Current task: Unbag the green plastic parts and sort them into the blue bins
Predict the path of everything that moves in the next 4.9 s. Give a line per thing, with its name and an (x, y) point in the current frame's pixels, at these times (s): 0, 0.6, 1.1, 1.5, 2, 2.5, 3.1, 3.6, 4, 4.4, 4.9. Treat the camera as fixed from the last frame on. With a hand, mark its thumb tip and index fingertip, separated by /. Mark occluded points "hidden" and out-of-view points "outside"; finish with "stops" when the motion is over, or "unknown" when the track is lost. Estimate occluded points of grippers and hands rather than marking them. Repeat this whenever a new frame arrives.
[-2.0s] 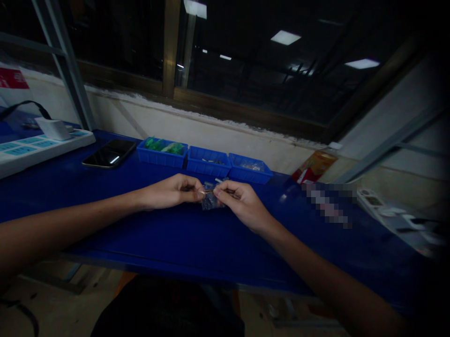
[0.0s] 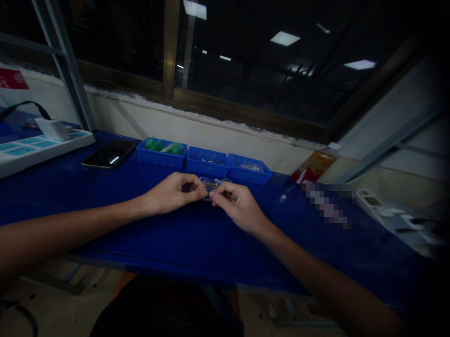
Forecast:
small clear plastic bag of parts: (210, 188) (207, 192) (208, 195) (208, 194) (208, 195) (207, 197) (205, 199) (207, 197) (206, 198) (202, 201) (206, 189)
left hand: (207, 193)/(205, 196) (205, 197)/(202, 201) (205, 199)/(202, 200) (208, 195)/(205, 194) (205, 194)/(203, 194) (206, 190)/(205, 192) (204, 193)/(202, 197) (204, 189)/(203, 192) (204, 189)/(203, 192) (202, 186)/(201, 193) (201, 176)/(195, 184)
right hand: (210, 193)/(214, 201) (208, 198)/(213, 205) (208, 198)/(212, 199) (210, 196)/(213, 197) (209, 196)/(210, 198) (210, 194)/(211, 199) (209, 196)/(209, 198) (209, 194)/(210, 196) (209, 195)/(209, 195) (207, 198)/(208, 198) (216, 189)/(215, 192)

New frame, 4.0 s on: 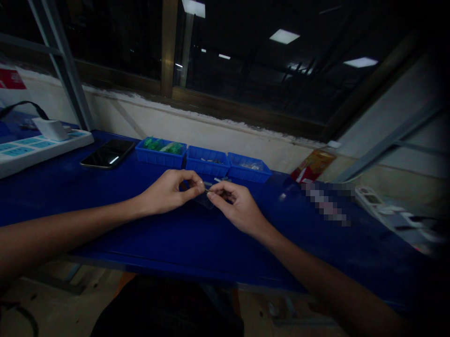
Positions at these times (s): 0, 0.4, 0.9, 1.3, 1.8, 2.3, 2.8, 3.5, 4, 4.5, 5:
small clear plastic bag of parts: (205, 198) (202, 200) (206, 189) (204, 194) (203, 200) (206, 179) (213, 183) (206, 194) (208, 188) (206, 188) (203, 190)
left hand: (204, 189)/(202, 191) (202, 186)/(200, 193) (201, 175)/(195, 184) (206, 178)/(202, 201) (210, 192)/(200, 206) (205, 178)/(201, 190) (204, 186)/(201, 193) (204, 188)/(202, 192) (204, 190)/(201, 195) (203, 194)/(201, 200) (205, 195)/(197, 200)
right hand: (209, 194)/(208, 194) (206, 197)/(207, 197) (216, 188)/(215, 191) (214, 201)/(209, 201) (214, 207)/(213, 205) (221, 191)/(217, 177) (211, 195)/(213, 203) (210, 204)/(213, 211) (215, 188)/(215, 194) (214, 188)/(214, 194) (212, 191)/(213, 195)

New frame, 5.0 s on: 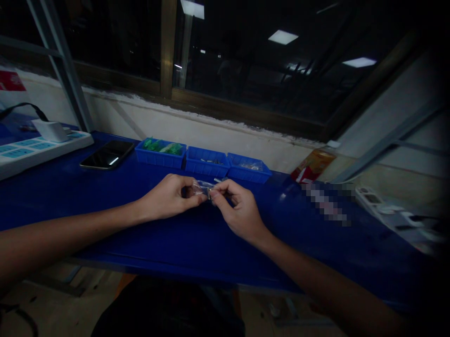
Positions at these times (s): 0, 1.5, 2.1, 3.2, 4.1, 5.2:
small clear plastic bag of parts: (202, 191) hidden (250, 166) stops
left hand: (205, 196)/(197, 201) (201, 209)/(201, 212) (199, 211)/(202, 215) (200, 188)/(202, 185) (203, 192)/(204, 188) (205, 188)/(200, 193)

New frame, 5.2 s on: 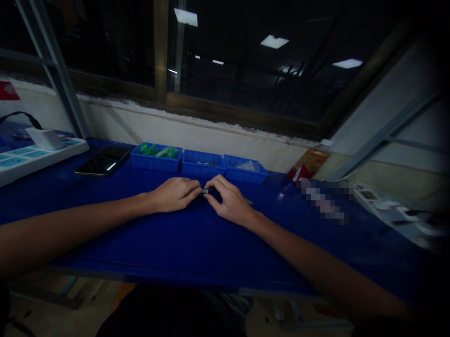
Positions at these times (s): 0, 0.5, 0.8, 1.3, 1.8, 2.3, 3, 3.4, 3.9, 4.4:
small silver metal piece: (205, 191) (205, 190) (204, 191) (227, 162) hidden hidden hidden hidden hidden hidden
small silver metal piece: (214, 183) (214, 183) (214, 183) (214, 183) (214, 183) (214, 183) (202, 189) (205, 188) (205, 188) (205, 184)
left hand: (201, 190)/(197, 196) (201, 192)/(201, 192) (201, 188)/(195, 196) (205, 198)/(205, 193) (201, 199)/(205, 195) (201, 199)/(205, 195) (202, 192)/(201, 188) (202, 189)/(201, 188) (202, 187)/(200, 190) (200, 187)/(203, 183)
right hand: (208, 195)/(206, 191) (206, 194)/(205, 191) (207, 194)/(205, 192) (230, 165)/(230, 165) (228, 184)/(231, 177) (220, 183)/(220, 179) (205, 190)/(205, 188) (206, 191)/(205, 188) (205, 193)/(204, 187) (206, 190)/(207, 185)

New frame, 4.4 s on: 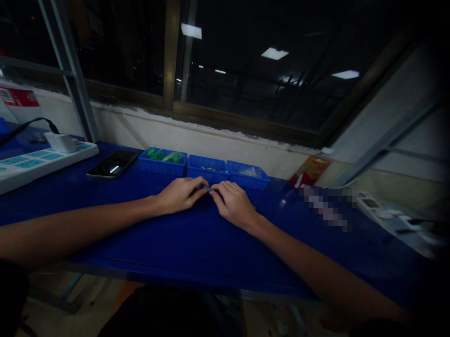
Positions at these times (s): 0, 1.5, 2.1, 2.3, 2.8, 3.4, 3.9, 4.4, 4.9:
small silver metal piece: (210, 189) (210, 188) (230, 166) (231, 166) (227, 167) (227, 169) (226, 171) hidden hidden
small silver metal piece: (241, 200) (241, 200) (241, 200) (241, 200) (241, 200) (241, 200) (241, 200) (226, 200) (209, 200)
left hand: (205, 192)/(207, 188) (205, 188)/(207, 190) (210, 195)/(213, 183) (211, 197)/(214, 188) (211, 199)/(212, 193) (211, 201)/(212, 197) (210, 204)/(210, 202) (210, 206)/(210, 202) (211, 208)/(211, 194)
right hand: (211, 194)/(211, 190) (214, 193)/(210, 187) (233, 166)/(231, 165) (232, 167)/(230, 166) (229, 168)/(226, 167) (224, 162)/(225, 169) (232, 162)/(232, 165) (237, 201)/(231, 195) (213, 200)/(215, 193)

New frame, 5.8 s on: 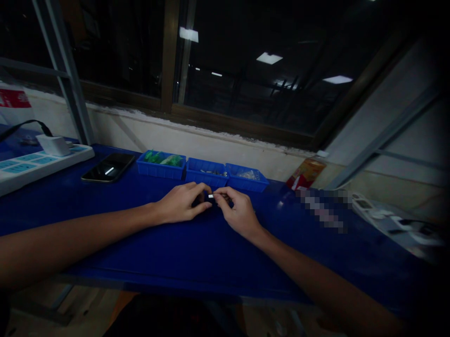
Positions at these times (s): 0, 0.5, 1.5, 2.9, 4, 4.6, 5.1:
small silver metal piece: (211, 196) (211, 195) (211, 194) (227, 167) (222, 170) hidden hidden
left hand: (210, 204)/(210, 195) (206, 194)/(204, 199) (206, 195)/(207, 194) (210, 200)/(212, 184) (210, 204)/(214, 192) (211, 206)/(214, 196) (211, 208)/(214, 198)
right hand: (216, 195)/(213, 196) (218, 198)/(214, 196) (210, 201)/(211, 193) (229, 165)/(228, 166) (224, 171)/(221, 170) (215, 168)/(221, 168) (217, 167)/(224, 171)

